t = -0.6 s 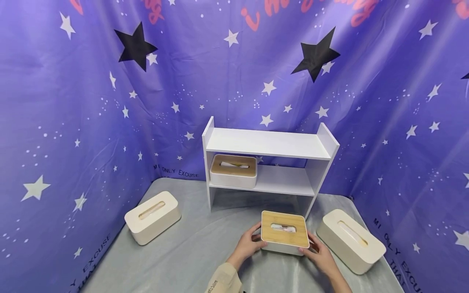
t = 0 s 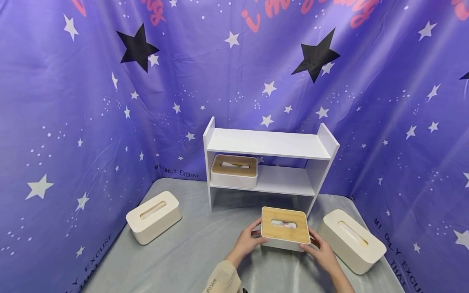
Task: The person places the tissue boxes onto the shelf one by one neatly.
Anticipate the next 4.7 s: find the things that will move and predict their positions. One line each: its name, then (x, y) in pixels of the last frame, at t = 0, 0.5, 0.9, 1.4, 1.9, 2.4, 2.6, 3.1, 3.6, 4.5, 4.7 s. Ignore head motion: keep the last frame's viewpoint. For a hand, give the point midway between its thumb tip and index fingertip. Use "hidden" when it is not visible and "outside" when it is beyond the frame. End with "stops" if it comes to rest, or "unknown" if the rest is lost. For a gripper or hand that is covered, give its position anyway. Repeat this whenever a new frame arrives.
white tissue box with wooden lid: (284, 228) (284, 224) (285, 222) (286, 216) (288, 212) (288, 206) (288, 205) (287, 199) (287, 196) (286, 187) (286, 186)
left hand: (268, 231) (267, 228) (268, 226) (268, 220) (270, 214) (269, 209) (270, 207) (269, 202) (270, 198) (269, 194) (269, 195)
right hand: (309, 238) (309, 234) (309, 232) (310, 226) (312, 221) (312, 215) (313, 213) (312, 208) (312, 204) (312, 201) (311, 199)

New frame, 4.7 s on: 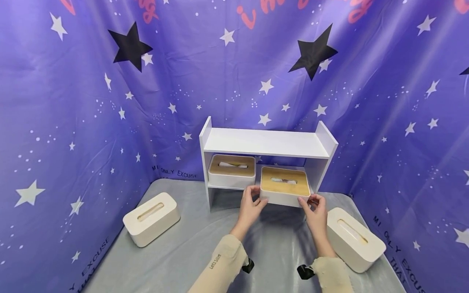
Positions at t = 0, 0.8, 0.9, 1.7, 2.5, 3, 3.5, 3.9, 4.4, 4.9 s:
white tissue box with wooden lid: (284, 186) (285, 181) (285, 181) (284, 179) (284, 177) stops
right hand: (310, 199) (309, 200) (308, 201) (305, 199) (303, 199) (301, 198) (299, 197) (298, 197) (297, 200) (297, 203)

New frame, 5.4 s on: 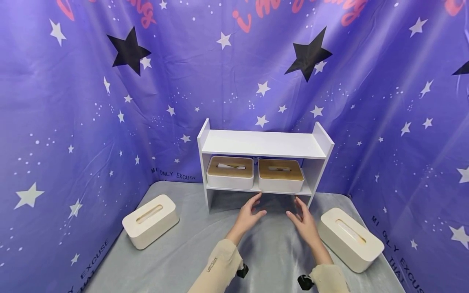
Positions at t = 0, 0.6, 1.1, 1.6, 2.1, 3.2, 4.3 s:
left hand: (267, 204) (266, 210) (267, 215) (266, 219) (267, 222) (267, 225) (276, 225)
right hand: (296, 206) (297, 212) (298, 218) (307, 224) (321, 226) (372, 238) (383, 245)

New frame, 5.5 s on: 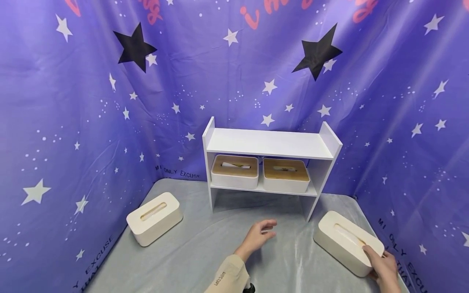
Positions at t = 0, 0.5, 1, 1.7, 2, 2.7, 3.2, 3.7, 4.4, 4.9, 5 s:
cream tissue box: (348, 243) (329, 248) (327, 248) (327, 249) (327, 248) (326, 247) (322, 244) (320, 238) (316, 230) (311, 223) (309, 222)
left hand: (280, 230) (287, 238) (294, 241) (302, 242) (305, 244) (304, 245) (300, 241) (298, 235) (293, 227) (285, 221) (284, 220)
right hand: (378, 252) (359, 249) (357, 247) (359, 253) (358, 254) (356, 254) (351, 250) (351, 245) (348, 237) (341, 229) (340, 227)

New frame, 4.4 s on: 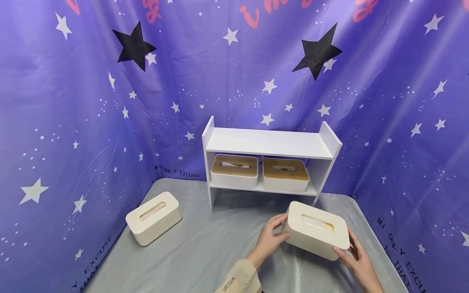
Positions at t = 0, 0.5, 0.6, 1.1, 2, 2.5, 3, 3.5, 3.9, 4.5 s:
cream tissue box: (316, 230) (311, 222) (309, 222) (303, 215) (294, 208) (292, 208) (291, 207) (290, 205) (290, 205) (287, 203)
left hand: (292, 226) (285, 221) (283, 220) (277, 213) (269, 207) (266, 207) (264, 207) (262, 207) stops
right hand: (347, 236) (341, 229) (340, 227) (335, 223) (327, 218) (326, 217) (325, 217) (324, 216) stops

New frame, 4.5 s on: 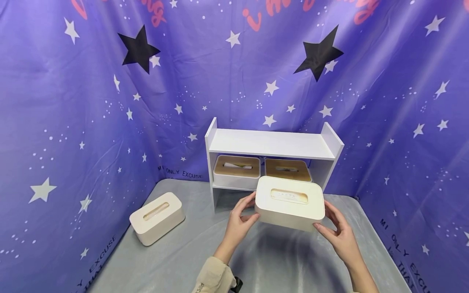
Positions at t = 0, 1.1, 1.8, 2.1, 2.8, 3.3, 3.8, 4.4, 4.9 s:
cream tissue box: (289, 203) (286, 198) (282, 193) (282, 192) (282, 191) (280, 188) (278, 185) (277, 182) (275, 177)
left hand: (262, 205) (257, 200) (254, 195) (253, 195) (253, 193) (251, 191) (248, 189) (246, 185) (245, 180)
right hand: (324, 214) (320, 208) (317, 204) (317, 203) (317, 201) (315, 198) (314, 195) unknown

